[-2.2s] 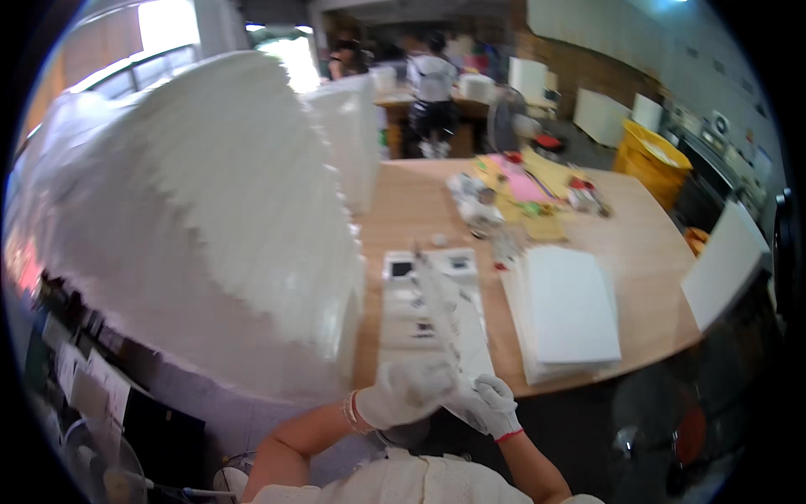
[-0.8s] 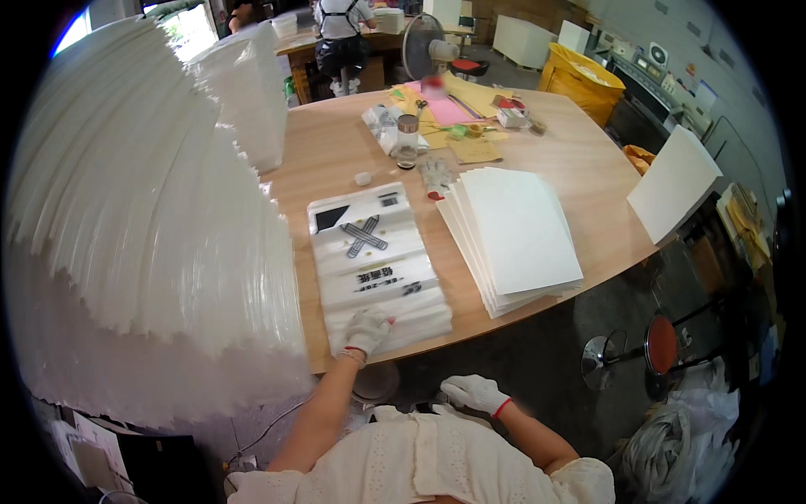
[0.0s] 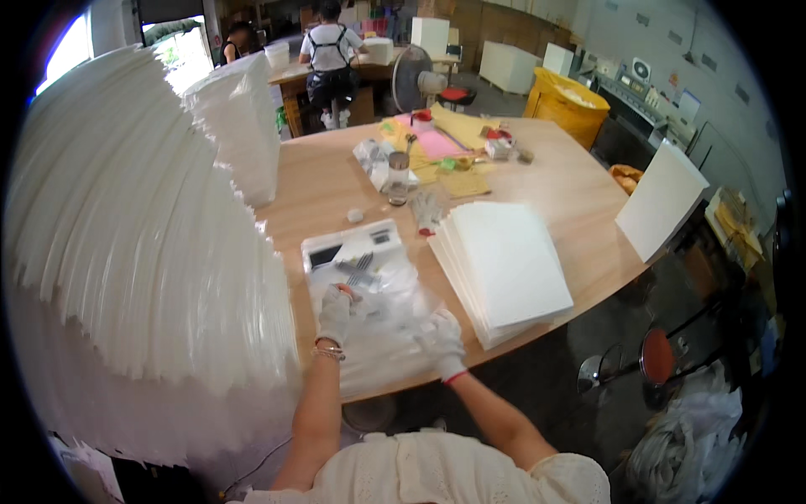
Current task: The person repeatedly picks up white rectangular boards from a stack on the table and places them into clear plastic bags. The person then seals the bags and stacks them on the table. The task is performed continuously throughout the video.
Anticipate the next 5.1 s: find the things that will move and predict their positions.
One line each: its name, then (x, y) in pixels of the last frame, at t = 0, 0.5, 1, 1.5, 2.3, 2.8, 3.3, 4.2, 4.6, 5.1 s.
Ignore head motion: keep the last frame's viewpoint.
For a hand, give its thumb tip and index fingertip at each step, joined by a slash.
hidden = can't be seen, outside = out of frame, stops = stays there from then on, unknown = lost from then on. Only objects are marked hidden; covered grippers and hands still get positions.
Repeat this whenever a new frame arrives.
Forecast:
clear printed plastic bag: (371, 302) (382, 302) (380, 308) (380, 308) (394, 297) (384, 337) (397, 359) hidden hidden hidden
white paper board: (511, 262) (511, 262) (505, 305) (486, 320) (411, 352) (395, 365) (398, 356) hidden hidden hidden
clear printed plastic bag: hidden hidden hidden hidden (372, 265) (372, 265) (372, 265) (372, 265) (372, 265) (375, 307)
left hand: (347, 291)/(351, 291) (359, 299)/(351, 279) (464, 339)/(473, 338) (441, 361)/(427, 321) (364, 328)/(360, 322) (352, 394)/(343, 393) (368, 430)/(370, 428) unknown
right hand: (415, 331)/(418, 322) (457, 338)/(459, 316) (481, 366)/(482, 357) (465, 360)/(479, 340) (448, 319)/(459, 303) (449, 378)/(455, 358) (473, 412)/(467, 400) unknown

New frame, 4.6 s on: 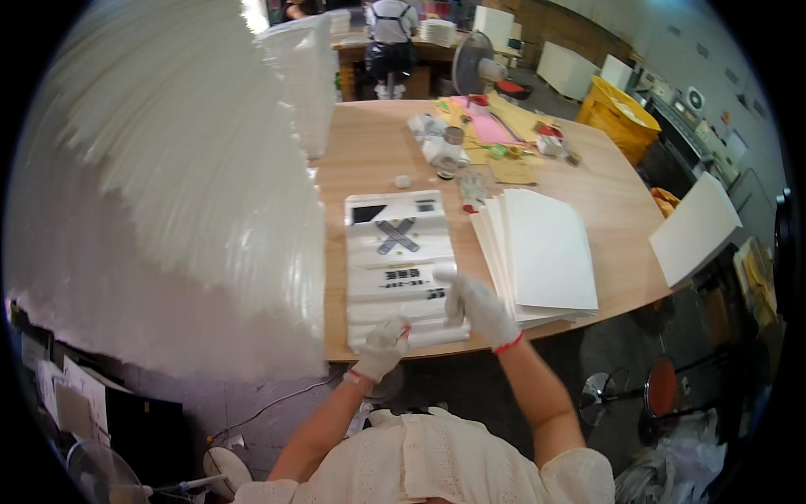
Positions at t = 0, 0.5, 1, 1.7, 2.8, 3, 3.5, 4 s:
clear printed plastic bag: (402, 270) (402, 266) (407, 260) (415, 265) (401, 265) (400, 258) (410, 261) (417, 296)
white paper board: (550, 249) (550, 249) (550, 249) (555, 251) (487, 318) (463, 332) (420, 312) (424, 330)
left hand: (402, 334)/(399, 328) (407, 303)/(401, 305) (406, 246)/(408, 239) (476, 328)/(479, 319) (420, 273)/(426, 266) (437, 272)/(441, 258) (423, 305)/(425, 292) (366, 343)/(356, 330)
right hand: (463, 282)/(436, 281) (424, 315)/(415, 316) (399, 290)/(403, 280) (529, 281)/(536, 279) (500, 367)/(501, 356) (475, 346)/(478, 343) (458, 285)/(469, 281) (476, 338)/(470, 335)

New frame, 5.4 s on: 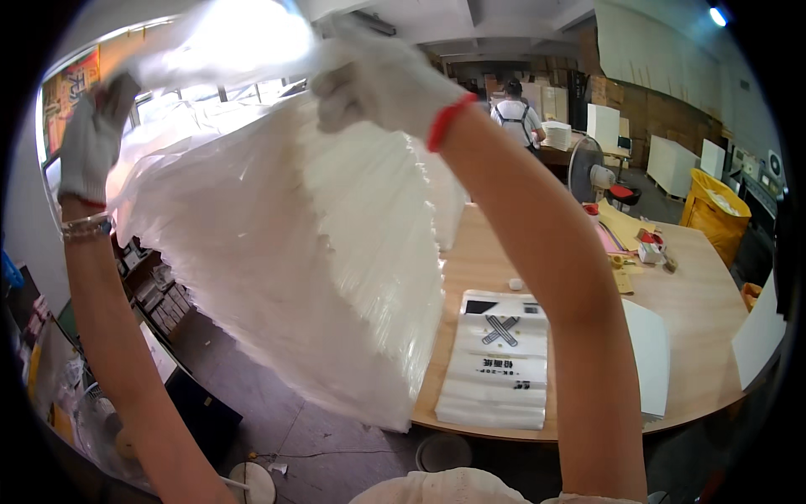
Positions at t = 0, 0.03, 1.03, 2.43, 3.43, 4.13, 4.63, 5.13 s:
clear printed plastic bag: (217, 50) (208, 65) hidden hidden hidden hidden hidden hidden
white paper board: (219, 54) (210, 68) hidden hidden hidden hidden hidden hidden
clear printed plastic bag: (495, 359) (495, 359) (500, 360) (502, 365) (513, 356) (505, 394) (508, 407) (518, 407)
white paper board: (646, 355) (646, 355) (646, 355) (593, 399) (517, 405) (500, 416) (512, 398) (520, 399)
left hand: (96, 88)/(114, 72) (95, 112)/(111, 100) (494, 393)/(487, 400) (547, 414)/(555, 415) (526, 404)/(533, 389) (448, 426)/(439, 412) (437, 459)/(441, 454) (474, 443)/(477, 441)
right hand: (337, 30)/(308, 64) (314, 41)/(302, 82) (500, 416)/(492, 421) (564, 436)/(566, 430) (552, 401)/(561, 394) (537, 441)/(557, 419) (546, 464)/(543, 449) (562, 457)/(558, 453)

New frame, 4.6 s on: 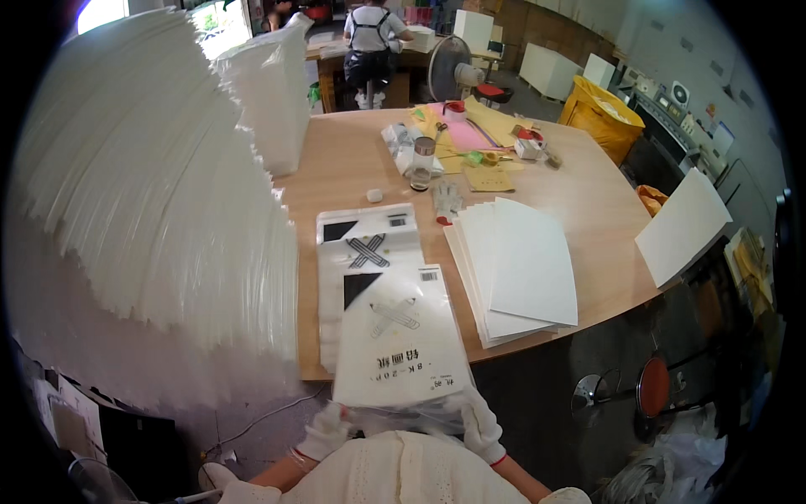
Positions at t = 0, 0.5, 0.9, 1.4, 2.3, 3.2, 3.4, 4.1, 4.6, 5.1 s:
clear printed plastic bag: (401, 343) (412, 340) (165, 231) hidden hidden hidden hidden hidden hidden hidden
white paper board: (401, 338) (410, 333) (154, 243) hidden hidden hidden hidden hidden hidden hidden
clear printed plastic bag: (361, 251) (361, 251) (361, 251) (361, 251) (376, 286) (385, 288) (380, 288) (380, 288) (389, 295) (395, 278)
white paper board: (533, 262) (533, 262) (533, 262) (533, 262) (533, 262) (544, 265) (544, 267) (484, 333) (435, 348) (400, 340)
left hand: (348, 414)/(350, 409) (375, 401)/(377, 399) (65, 398)/(74, 348) unknown
right hand: (464, 404)/(455, 390) (480, 380)/(473, 375) (400, 207)/(375, 180) unknown

